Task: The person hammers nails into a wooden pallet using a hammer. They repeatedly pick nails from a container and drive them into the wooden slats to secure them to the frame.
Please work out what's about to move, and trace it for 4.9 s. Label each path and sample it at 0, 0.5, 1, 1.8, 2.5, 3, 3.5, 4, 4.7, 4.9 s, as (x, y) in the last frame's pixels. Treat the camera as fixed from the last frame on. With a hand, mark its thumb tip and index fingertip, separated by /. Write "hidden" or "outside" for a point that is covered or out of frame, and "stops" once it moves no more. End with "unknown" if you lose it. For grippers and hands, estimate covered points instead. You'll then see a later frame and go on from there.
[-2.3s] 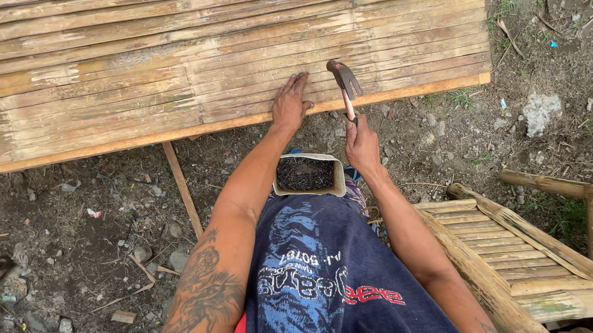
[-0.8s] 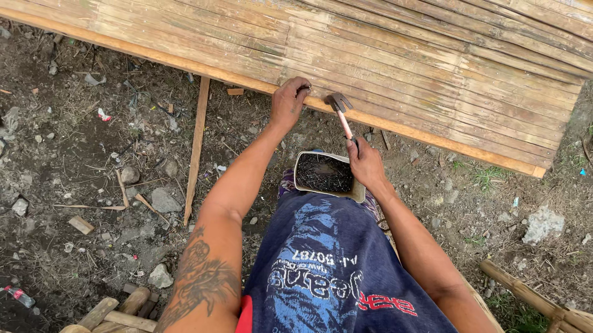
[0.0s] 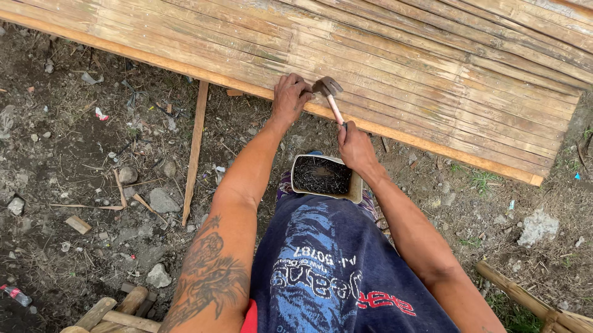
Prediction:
claw hammer with pink handle: (333, 103) (348, 84) (385, 138) (356, 112) (359, 141) (297, 91) (287, 78) (291, 73) (287, 66) (300, 99)
left hand: (314, 95)/(312, 89) (302, 105)/(305, 78) (303, 105)/(308, 79) (333, 170)/(335, 169) (328, 205)/(330, 197) (267, 61)/(265, 55) (266, 67)/(266, 61) (262, 65)/(267, 56) (251, 59)/(267, 25) (253, 59)/(267, 25)
right hand: (342, 124)/(349, 128) (350, 117)/(352, 119) (363, 129)/(361, 122) (356, 139)/(360, 145) (363, 166)/(365, 172) (294, 122)/(300, 125) (287, 111)/(293, 118) (285, 110)/(290, 110) (283, 100)/(290, 101) (287, 110)/(292, 112)

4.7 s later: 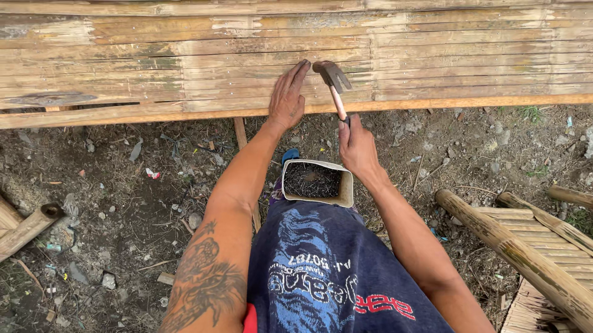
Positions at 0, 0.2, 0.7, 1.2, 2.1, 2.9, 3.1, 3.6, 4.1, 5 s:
claw hammer with pink handle: (335, 93) (354, 119) (343, 105) (347, 127) (294, 113) (270, 97) (268, 90) (281, 85) (275, 103) (241, 122)
left hand: (294, 94)/(305, 60) (295, 94)/(305, 60) (299, 95)/(311, 64) (322, 188)/(317, 191) (243, 100)/(244, 87) (254, 84)/(253, 81) (252, 89)/(252, 75) (248, 98)/(234, 62) (249, 101)/(231, 62) (239, 185)/(241, 186)
right hand: (341, 125)/(345, 124) (346, 133)/(348, 133) (346, 128)/(353, 130) (355, 150)/(360, 151) (301, 138)/(308, 141) (276, 124)/(283, 121) (279, 123)/(289, 128) (281, 126)/(286, 123) (281, 129)/(289, 126) (252, 145)/(262, 147)

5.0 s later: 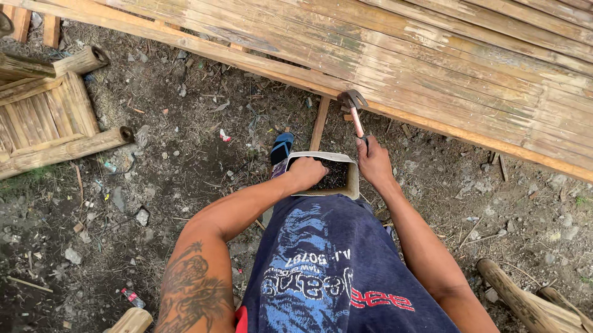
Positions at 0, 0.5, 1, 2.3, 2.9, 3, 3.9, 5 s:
claw hammer with pink handle: (356, 117) (311, 103) (251, 68) (269, 101) (266, 64) (268, 66) (276, 85) (306, 71)
left hand: (318, 174)/(318, 175) (279, 136)/(290, 134) (242, 62)/(239, 55) (238, 67)/(240, 61) (236, 64)/(237, 57) (236, 64)/(238, 56) (230, 136)/(231, 138) (293, 37)/(297, 33)
right hand: (358, 140)/(363, 146) (311, 126)/(319, 134) (254, 97)/(262, 98) (264, 109)/(271, 112) (263, 92)/(270, 99) (256, 90)/(263, 89) (266, 105)/(271, 115) (298, 92)/(303, 100)

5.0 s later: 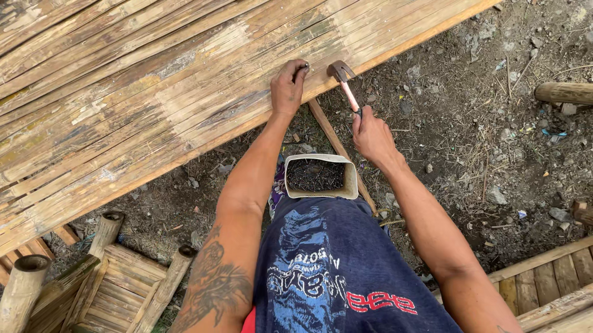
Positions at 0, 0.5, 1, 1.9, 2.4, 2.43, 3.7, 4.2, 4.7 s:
claw hammer with pink handle: (347, 89) (343, 88) (354, 86) (339, 85) (343, 80) (341, 85) (243, 116) (213, 99) (202, 93)
small nail: (307, 68) (318, 72) hidden hidden hidden hidden hidden hidden hidden
left hand: (308, 69)/(308, 62) (319, 78)/(317, 73) (311, 78)/(318, 66) (296, 82)/(302, 47) (298, 78)/(301, 52) (302, 92)/(308, 75) (192, 113)/(194, 104) (200, 90)/(202, 87) (195, 94)/(198, 88)
right hand: (355, 113)/(363, 116) (350, 120)/(356, 119) (358, 122)/(361, 117) (352, 99)/(358, 101) (350, 115)/(357, 119) (349, 117)/(355, 121) (249, 139)/(259, 143) (216, 127)/(221, 124) (217, 125)/(227, 127)

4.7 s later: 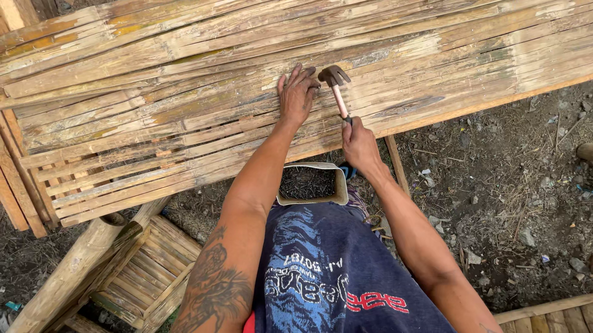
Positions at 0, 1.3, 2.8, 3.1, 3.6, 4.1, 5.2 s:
claw hammer with pink handle: (337, 93) (345, 88) (295, 111) (281, 108) (278, 106) (312, 125) (287, 97)
left hand: (309, 91)/(314, 87) (295, 122)/(296, 109) (258, 98)/(257, 94) (262, 99)/(259, 94) (261, 100)/(258, 95) (248, 113)/(241, 106) (257, 143)/(258, 135)
right hand: (345, 126)/(349, 129) (351, 116)/(356, 119) (306, 139)/(314, 141) (291, 135)/(298, 134) (290, 133)/(300, 137) (294, 137)/(298, 132) (300, 126)/(308, 128)

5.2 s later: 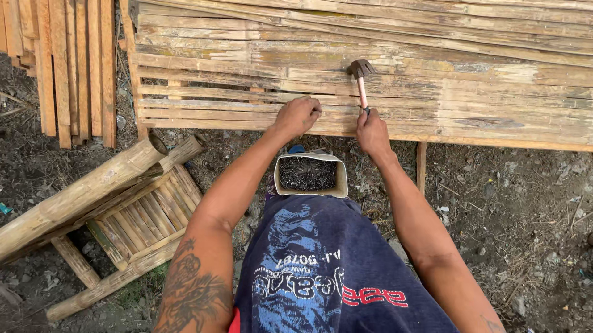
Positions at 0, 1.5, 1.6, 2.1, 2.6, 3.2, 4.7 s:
claw hammer with pink handle: (361, 87) (290, 73) (288, 77) (289, 83) (293, 86) (305, 54) (222, 82)
left hand: (318, 120)/(320, 114) (275, 74)/(274, 69) (276, 75)/(274, 70) (266, 90)/(267, 76) (252, 90)/(250, 79) (267, 66)/(265, 60) (191, 79)/(198, 87)
right hand: (364, 117)/(369, 122) (294, 106)/(298, 105) (291, 104)/(297, 105) (292, 107)/(300, 112) (295, 112)/(298, 119) (309, 85)/(316, 87) (236, 107)/(246, 107)

